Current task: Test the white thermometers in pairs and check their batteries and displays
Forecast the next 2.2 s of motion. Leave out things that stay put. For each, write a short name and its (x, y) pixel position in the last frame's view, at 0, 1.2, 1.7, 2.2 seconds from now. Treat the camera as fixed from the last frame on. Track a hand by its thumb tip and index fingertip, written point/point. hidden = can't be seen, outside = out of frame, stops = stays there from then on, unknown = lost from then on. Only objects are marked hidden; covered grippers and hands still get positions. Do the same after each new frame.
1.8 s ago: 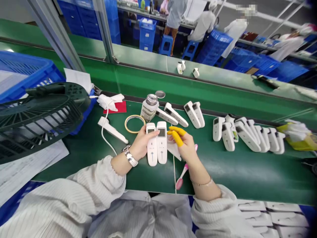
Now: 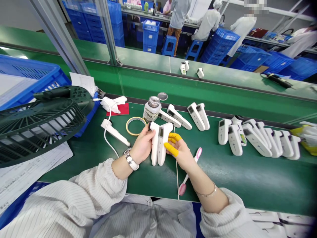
white thermometer: (155, 143) (156, 150) (157, 150) (157, 144)
white thermometer: (162, 143) (168, 150) (168, 148) (176, 150)
left hand: (157, 130)/(156, 123) (163, 135)/(159, 129) (162, 135)/(158, 129) (155, 128)/(152, 125)
right hand: (165, 143)/(166, 137) (162, 145)/(161, 139) (167, 140)/(162, 135) (171, 141)/(172, 140)

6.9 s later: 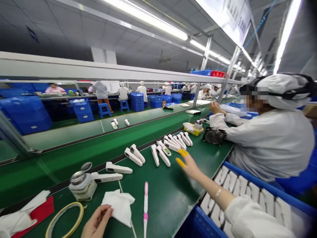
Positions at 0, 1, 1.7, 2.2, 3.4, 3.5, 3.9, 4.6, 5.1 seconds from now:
white thermometer: (133, 157) (89, 225) (92, 226) (93, 225) (95, 226) (93, 223) (93, 222) (97, 223) (99, 219)
white thermometer: (138, 154) (92, 211) (94, 211) (94, 211) (95, 211) (94, 210) (90, 216) (95, 209) (101, 203)
left hand: (111, 209)/(111, 206) (85, 206)/(83, 198) (69, 209)/(90, 195) (71, 208)/(92, 196) (73, 209)/(91, 196) (76, 208)/(83, 198) (83, 206)/(85, 198) (88, 207)/(84, 199) (83, 207)/(87, 198)
right hand: (178, 159)/(178, 151) (94, 230)/(88, 215) (95, 227)/(97, 198) (94, 229)/(93, 206) (94, 232)/(91, 207) (96, 235)/(92, 214) (99, 236)/(92, 225) (95, 223)/(95, 206) (103, 204)/(102, 198)

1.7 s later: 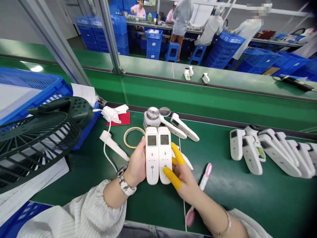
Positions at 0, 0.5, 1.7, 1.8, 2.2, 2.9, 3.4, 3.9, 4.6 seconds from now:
white thermometer: (165, 155) (165, 155) (166, 155) (164, 153) (161, 156) (167, 155) (170, 151) (173, 156) (170, 151)
left hand: (146, 136)/(161, 135) (147, 136)/(162, 137) (148, 137)/(162, 137) (151, 139)/(155, 134) (157, 142)/(158, 136) (161, 147)/(156, 136) (156, 143)/(160, 138) (151, 138)/(152, 129) (152, 139)/(153, 129)
right hand: (165, 169)/(167, 144) (163, 170)/(163, 148) (160, 169)/(161, 148) (160, 171)/(159, 152) (161, 173)/(157, 161) (165, 165)/(164, 149) (173, 154)/(169, 146) (170, 160)/(169, 148) (172, 159)/(174, 140)

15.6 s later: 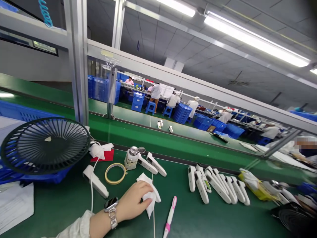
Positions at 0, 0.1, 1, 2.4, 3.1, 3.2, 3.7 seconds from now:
left hand: (151, 199)/(156, 194) (146, 196)/(150, 192) (145, 195)/(148, 193) (144, 197)/(148, 193) (144, 199)/(146, 193) stops

